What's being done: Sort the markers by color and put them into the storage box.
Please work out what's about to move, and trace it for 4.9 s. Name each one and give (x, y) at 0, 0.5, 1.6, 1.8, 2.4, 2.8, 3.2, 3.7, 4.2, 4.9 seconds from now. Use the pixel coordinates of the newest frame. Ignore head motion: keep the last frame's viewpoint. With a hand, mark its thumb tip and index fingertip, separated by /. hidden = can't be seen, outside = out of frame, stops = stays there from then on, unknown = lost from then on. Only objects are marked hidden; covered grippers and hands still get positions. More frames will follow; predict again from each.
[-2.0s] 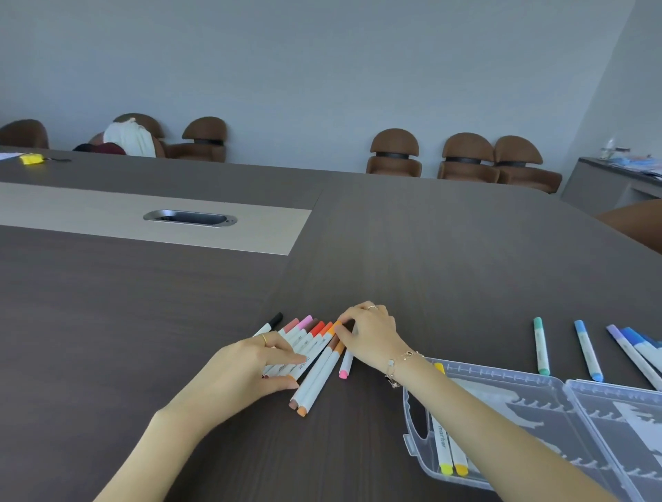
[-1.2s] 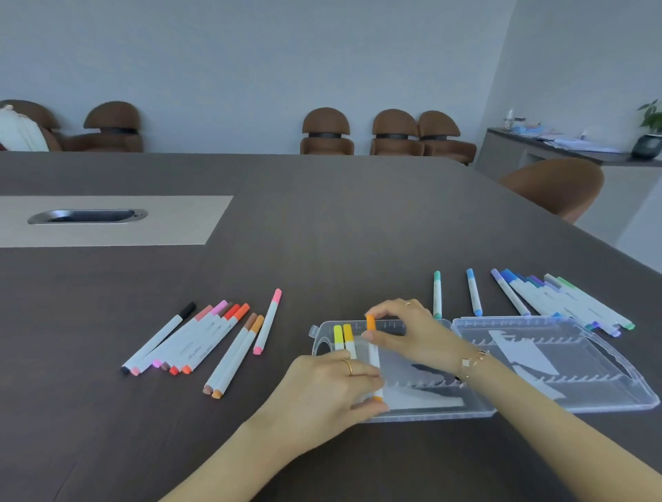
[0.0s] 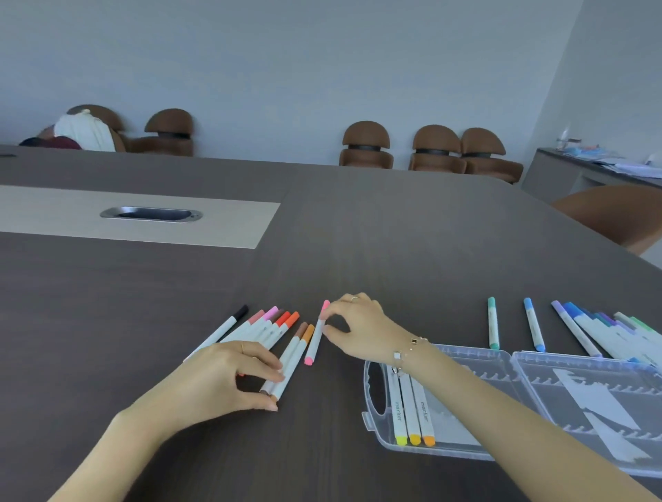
burnt orange marker: (293, 363) (313, 346) (439, 392) stops
red-orange marker: (279, 332) (279, 332) (279, 332) (279, 332) (279, 332) (279, 332) (267, 346) (350, 342) (455, 380) (445, 395)
left hand: (282, 413)/(292, 388) (299, 391)/(304, 370) (463, 439)/(462, 414) (461, 437)/(456, 423) (294, 397)/(304, 370) (247, 366)/(257, 354) (257, 373)/(268, 351) (356, 394)/(354, 368) (474, 434)/(467, 415) (472, 432)/(470, 412)
right hand: (324, 320)/(317, 313) (327, 307)/(327, 310) (415, 359)/(406, 338) (417, 360)/(406, 335) (371, 330)/(362, 323) (306, 312)/(301, 304) (293, 309)/(296, 317) (341, 304)/(345, 300) (432, 340)/(436, 331) (424, 361)/(420, 345)

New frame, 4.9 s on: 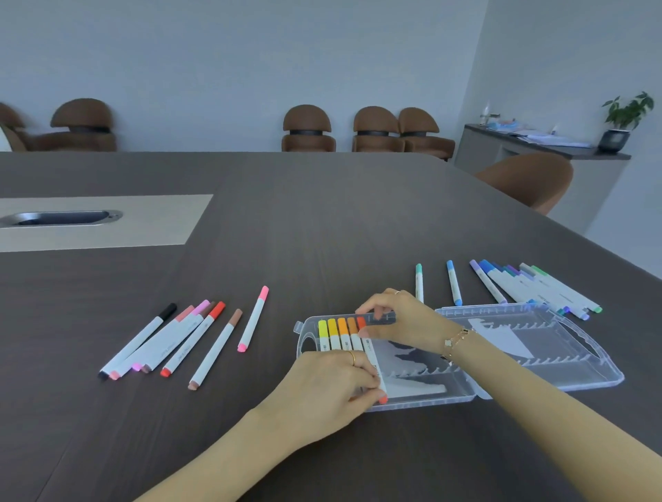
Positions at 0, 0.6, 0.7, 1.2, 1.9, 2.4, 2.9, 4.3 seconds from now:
red marker: (193, 340) (193, 340) (193, 340) (189, 336) (324, 340) (382, 356) (383, 359) hidden
left hand: (391, 386)/(394, 369) (187, 365)/(197, 356) (181, 367)/(192, 351) (166, 371)/(180, 346) (330, 387)/(331, 364) (413, 391)/(407, 359) (408, 388)/(413, 370) (240, 356)/(241, 337)
right hand: (356, 330)/(352, 317) (265, 302)/(262, 300) (246, 300)/(242, 299) (233, 294)/(228, 289) (310, 290)/(312, 289) (364, 318)/(359, 314) (372, 330)/(369, 320) (273, 285)/(269, 288)

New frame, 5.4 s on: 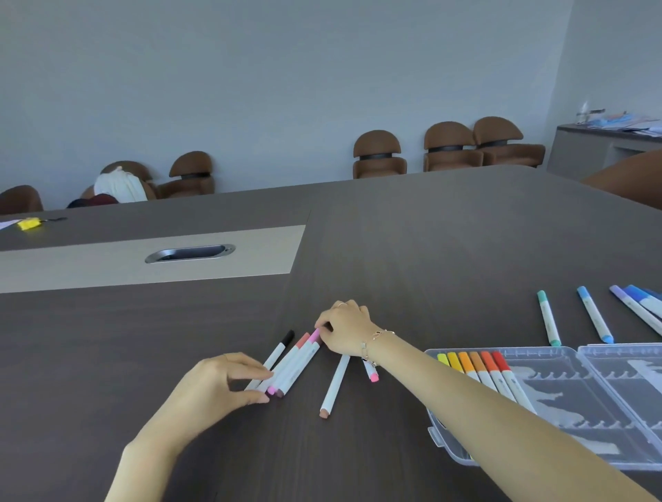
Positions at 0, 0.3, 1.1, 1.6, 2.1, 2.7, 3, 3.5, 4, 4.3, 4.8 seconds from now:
light pink marker: (295, 360) (301, 358) (552, 397) (536, 386) stops
hot pink marker: (370, 368) (370, 368) (370, 368) (370, 368) (363, 348) (381, 355) (452, 329) (574, 400) (555, 396) (544, 386) (544, 386)
left hand: (271, 401)/(277, 383) (291, 387)/(296, 378) (595, 434)/(595, 408) (531, 421)/(534, 392) (383, 386)/(377, 370) (400, 403)/(400, 385) (471, 369)/(468, 342) (624, 437)/(606, 400) (608, 438)/(595, 405) (513, 405)/(518, 375) (262, 395)/(267, 380)
right hand: (326, 326)/(315, 332) (320, 319)/(319, 329) (509, 368)/(499, 352) (505, 368)/(492, 342) (350, 319)/(344, 314) (361, 320)/(362, 322) (425, 296)/(429, 295) (533, 370)/(527, 356) (527, 373)/(513, 345) (503, 350)/(495, 334) (324, 332)/(320, 322)

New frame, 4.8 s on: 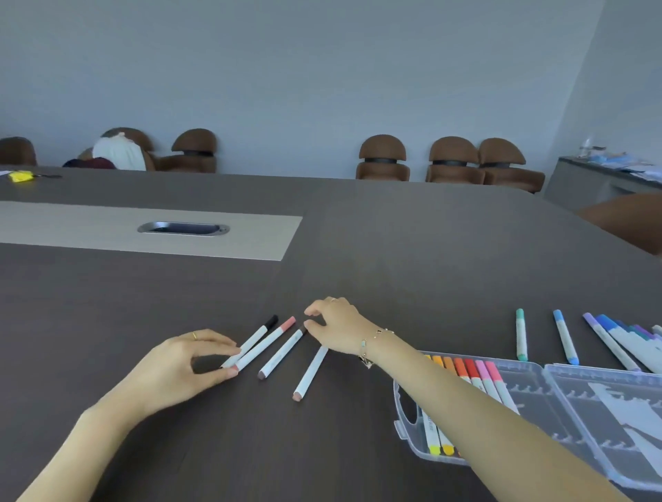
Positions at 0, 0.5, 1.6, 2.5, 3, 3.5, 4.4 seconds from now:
dusty rose marker: (264, 345) (271, 343) (526, 407) (521, 396) stops
light brown marker: (311, 372) (311, 372) (311, 372) (311, 372) (318, 364) (323, 366) (550, 411)
left hand: (239, 371)/(246, 357) (255, 375)/(262, 359) (588, 457)/(574, 425) (425, 408)/(428, 402) (310, 408)/(317, 386) (314, 407)/(324, 385) (589, 453)/(579, 426)
right hand: (308, 319)/(305, 310) (299, 309)/(290, 318) (502, 366)/(499, 362) (469, 336)/(462, 334) (339, 336)/(332, 324) (337, 336)/(332, 332) (512, 373)/(503, 362)

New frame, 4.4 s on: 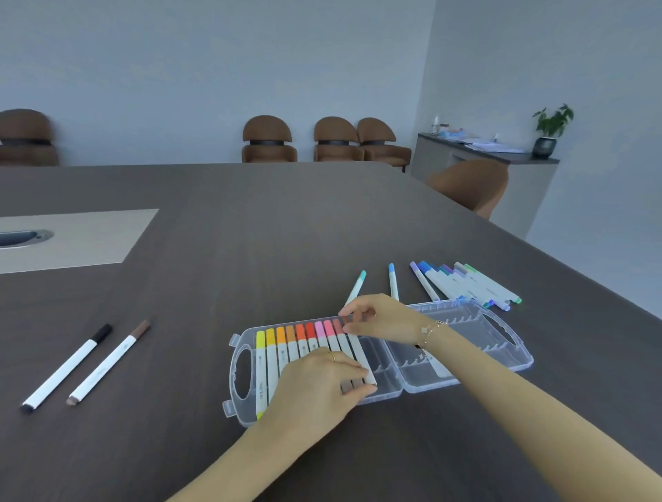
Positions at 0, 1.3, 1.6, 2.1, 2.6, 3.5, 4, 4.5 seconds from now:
dark brown marker: (110, 362) (100, 361) (121, 363) (275, 329) (364, 349) stops
left hand: (381, 376)/(381, 356) (88, 401)/(95, 375) (97, 401)/(103, 382) (272, 372)/(271, 350) (402, 375)/(386, 366) (398, 371)/(398, 362) (118, 374)/(133, 370) (44, 407)/(73, 376)
right hand: (343, 327)/(338, 318) (167, 332)/(169, 312) (140, 329)/(142, 336) (271, 296)/(270, 293) (349, 314)/(342, 312) (352, 324)/(345, 315) (211, 322)/(205, 316) (116, 329)/(111, 337)

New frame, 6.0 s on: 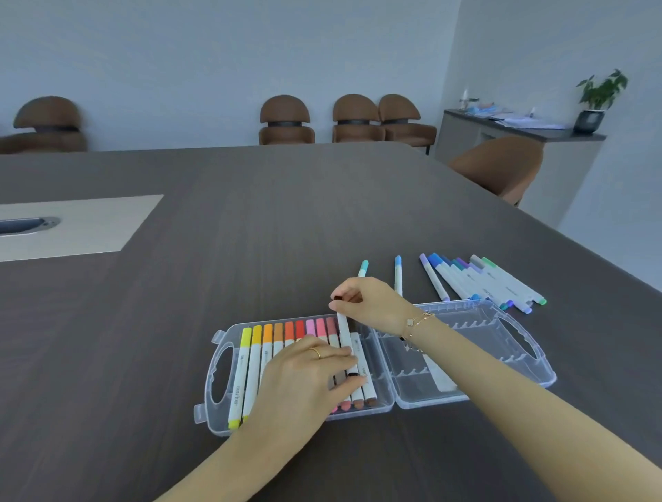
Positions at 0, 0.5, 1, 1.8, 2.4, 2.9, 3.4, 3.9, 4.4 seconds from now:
black marker: (346, 342) (374, 347) (373, 352) (371, 355) (361, 358) (361, 358) (361, 358) hidden hidden
green marker: (514, 281) (514, 281) (514, 281) (514, 281) (514, 281) (514, 281) (514, 281) (514, 281) (495, 272)
left hand: (366, 391)/(360, 372) (408, 396)/(399, 386) (412, 387)/(396, 382) (405, 386)/(394, 390) (357, 307)/(364, 307) (359, 262)/(353, 256) (371, 243)/(370, 249) (462, 232)/(463, 232) (485, 239)/(479, 238)
right hand: (330, 301)/(331, 300) (356, 310)/(353, 306) (355, 318)/(352, 308) (355, 327)/(352, 308) (410, 310)/(399, 299) (475, 291)/(461, 291) (526, 274)/(515, 278) (514, 280)/(515, 290) (490, 270)/(500, 281)

